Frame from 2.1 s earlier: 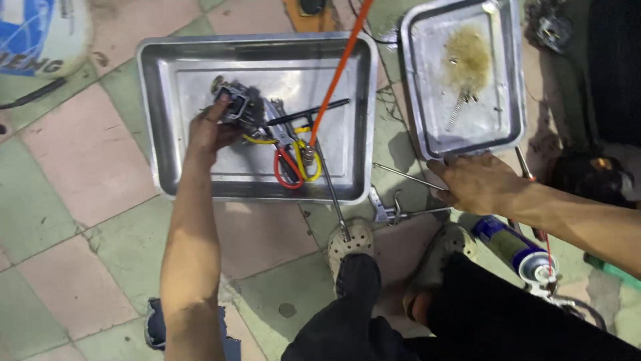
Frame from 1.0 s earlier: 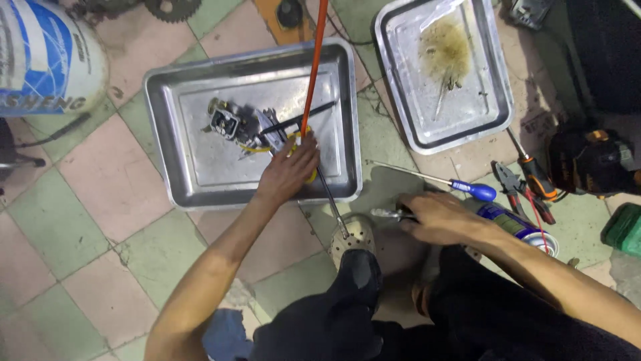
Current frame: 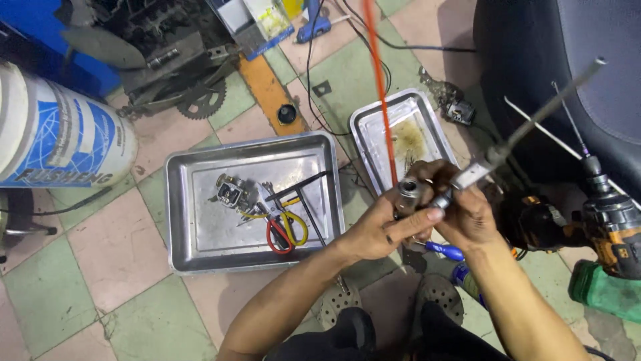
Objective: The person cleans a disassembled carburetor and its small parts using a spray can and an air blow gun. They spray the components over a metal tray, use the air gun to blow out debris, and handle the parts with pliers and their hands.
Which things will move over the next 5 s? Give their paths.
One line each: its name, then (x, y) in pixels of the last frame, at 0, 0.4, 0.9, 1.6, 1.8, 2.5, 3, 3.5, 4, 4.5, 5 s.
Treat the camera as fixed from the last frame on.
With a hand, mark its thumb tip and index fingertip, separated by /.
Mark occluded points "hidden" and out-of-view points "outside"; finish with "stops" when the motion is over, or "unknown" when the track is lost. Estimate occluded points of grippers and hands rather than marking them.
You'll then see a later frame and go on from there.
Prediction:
metal carburetor body: (233, 193) (233, 193) (233, 193) (233, 193) (233, 193) (233, 193) (231, 188) (226, 180) (211, 134) (236, 113) (267, 75)
metal air blow gun: (475, 173) (561, 173) outside outside (631, 238) (401, 241) (351, 192) (349, 159) (323, 179) (324, 131) (343, 80)
orange air hose: (383, 95) (352, 85) (316, 100) (431, 101) (538, 110) (443, 83) (456, 32) (477, 30) (401, 16) outside outside
left hand: (436, 218)/(428, 219) (443, 254)/(459, 208) (464, 238)/(468, 200) (478, 276)/(474, 247) (463, 288)/(466, 274) (224, 204)/(218, 213) (227, 185)/(230, 197) (218, 179)/(223, 183) (190, 154)/(219, 124) (232, 93)/(233, 99) (276, 66)/(255, 83)
right hand: (455, 194)/(435, 182) (499, 174)/(556, 152) outside/(613, 147) (606, 199)/(616, 166) (527, 220)/(565, 184) (431, 254)/(413, 199) (386, 223)/(370, 171) (367, 189)/(357, 154) (345, 206)/(327, 167) (324, 166)/(326, 144) (330, 103)/(348, 101)

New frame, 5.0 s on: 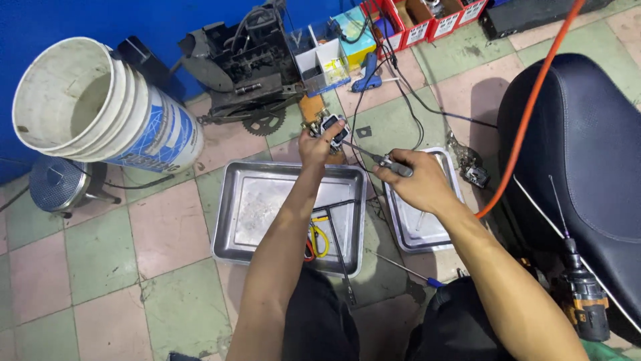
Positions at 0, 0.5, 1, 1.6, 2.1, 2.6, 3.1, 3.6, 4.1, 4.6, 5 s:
metal air blow gun: (395, 166) (391, 168) (397, 160) (395, 157) (387, 165) (387, 170) (379, 175) (380, 187) (384, 189) (387, 184) (390, 181)
orange air hose: (529, 110) (485, 116) (536, 117) (501, 123) (518, 131) (540, 134) (498, 136) (496, 135) (522, 140) (502, 131) (516, 138)
left hand: (341, 128)/(319, 132) (341, 126)/(319, 128) (346, 131)/(323, 122) (340, 130)/(320, 124) (339, 130)/(318, 126) (353, 126)/(329, 125) (339, 118)/(330, 127) (322, 114)/(333, 123) (315, 111)/(331, 122) (322, 115)/(332, 123) (329, 123)/(320, 124)
right hand: (380, 171)/(391, 171) (373, 171)/(389, 178) (380, 163)/(394, 173) (380, 160)/(392, 168) (376, 169)/(385, 170) (373, 180)/(379, 178) (370, 181)/(376, 177) (366, 191)/(374, 184) (373, 192)/(379, 188) (373, 186)/(377, 180) (375, 186)/(384, 184)

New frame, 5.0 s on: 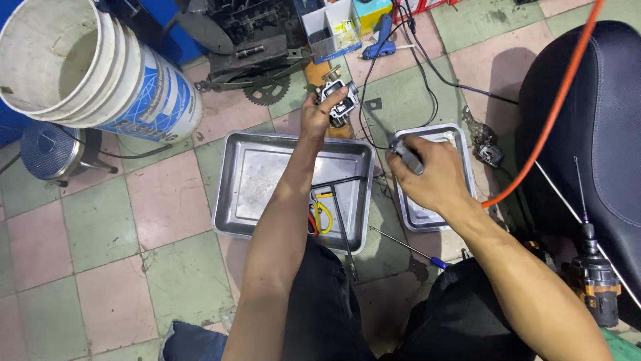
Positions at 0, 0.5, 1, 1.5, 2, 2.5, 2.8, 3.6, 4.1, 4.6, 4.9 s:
metal carburetor body: (337, 99) (346, 99) (347, 117) (348, 114) (353, 109) (351, 105) (349, 114) (353, 114) stops
metal air blow gun: (406, 155) (413, 156) (432, 163) (439, 169) (410, 175) (413, 168) (416, 171) (412, 159) stops
orange air hose: (557, 108) (557, 109) (548, 108) (577, 117) (581, 130) (572, 127) (557, 120) (563, 124) (568, 131) stops
left hand: (339, 91)/(329, 92) (362, 114)/(336, 80) (347, 124)/(353, 105) (349, 140)/(341, 96) (367, 126)/(345, 87) (367, 123)/(341, 88) (367, 114)/(348, 106) (361, 107)/(346, 112) (362, 111)/(343, 105) stops
right hand: (390, 160)/(399, 158) (393, 159)/(402, 155) (407, 173)/(420, 184) (419, 176)/(428, 180) (397, 181)/(403, 173) (402, 172)/(406, 168) (405, 178)/(409, 173) (401, 162)/(407, 162) (397, 165)/(403, 164) (397, 163)/(405, 166) (398, 162)/(408, 167)

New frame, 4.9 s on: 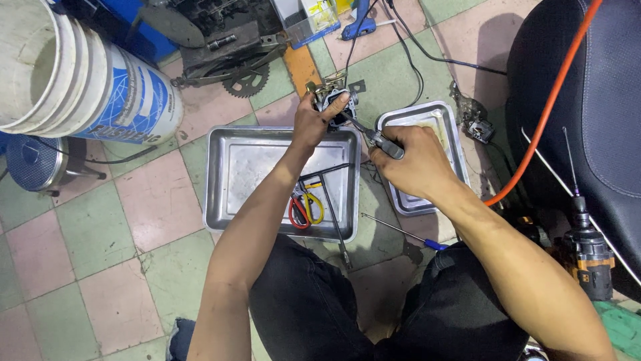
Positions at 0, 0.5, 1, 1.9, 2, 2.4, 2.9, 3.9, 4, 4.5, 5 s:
metal carburetor body: (335, 103) (335, 103) (336, 104) (333, 105) (333, 105) (361, 104) (377, 110) (346, 98) stops
metal air blow gun: (387, 145) (388, 145) (389, 143) (389, 159) (398, 146) (409, 105) (430, 103) (427, 147) (425, 147) (412, 140) (402, 140)
orange air hose: (550, 105) (546, 106) (558, 108) (580, 113) (585, 110) (563, 97) (530, 84) (591, 96) (589, 97) (523, 85) (529, 89)
left hand: (341, 99)/(323, 95) (341, 98)/(324, 94) (342, 99)/(324, 95) (342, 96)/(327, 100) (344, 94)/(332, 100) (360, 87)/(373, 95) (370, 158)/(382, 99) (335, 78)/(340, 94) (326, 75)/(328, 84) (331, 75)/(334, 85) (335, 86)/(324, 96)
right hand: (373, 151)/(384, 155) (373, 151)/(388, 156) (378, 150)/(387, 153) (378, 169)/(383, 159) (383, 149)/(392, 140) (384, 111)/(400, 108) (392, 97)/(407, 103) (401, 143)/(413, 153) (400, 142)/(411, 157) (392, 131)/(408, 151) (380, 131)/(393, 153)

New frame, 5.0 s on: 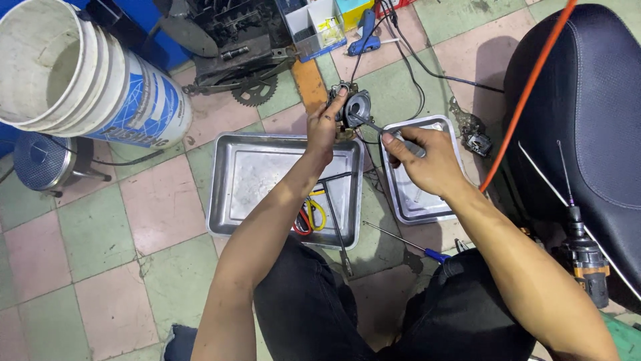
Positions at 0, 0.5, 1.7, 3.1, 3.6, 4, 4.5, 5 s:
metal air blow gun: (407, 144) (412, 141) (411, 142) (415, 148) (404, 150) (390, 170) (369, 163) (370, 160)
orange air hose: (524, 98) (530, 97) (549, 102) (538, 104) (524, 104) (560, 115) (563, 119) (529, 113)
right hand: (386, 135)/(398, 156) (388, 134)/(398, 159) (389, 130)/(397, 154) (395, 139)/(409, 158) (381, 143)/(398, 159) (373, 168)/(384, 163) (356, 170)/(374, 167) (354, 164)/(368, 166)

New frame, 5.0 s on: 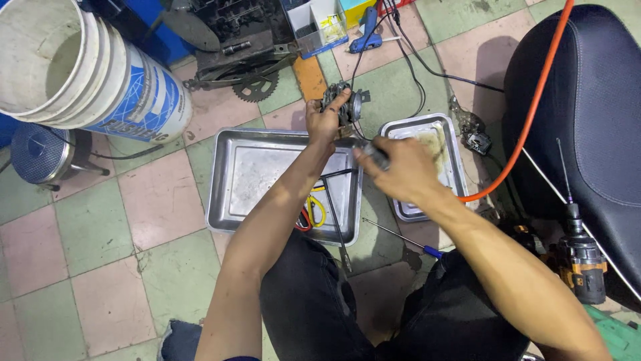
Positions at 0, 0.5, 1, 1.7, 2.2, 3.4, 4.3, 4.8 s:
metal carburetor body: (344, 104) (348, 104) (347, 103) (350, 110) (326, 145) (268, 161) stops
metal air blow gun: (375, 154) (404, 145) (402, 150) (407, 150) (465, 164) (434, 222) stops
orange air hose: (534, 108) (558, 112) (576, 113) (559, 113) (541, 123) (469, 181) (467, 182) (469, 174)
left hand: (350, 89)/(326, 101) (341, 83)/(341, 97) (338, 83)/(346, 98) (343, 87)/(343, 99) (318, 127)/(322, 136) (260, 159)/(260, 156) (265, 171)/(255, 157) (242, 171)/(243, 159)
right hand: (359, 158)/(372, 160) (385, 139)/(403, 156) (386, 147)/(401, 152) (387, 144)/(403, 154) (447, 176)/(447, 149) (433, 233)/(426, 207) stops

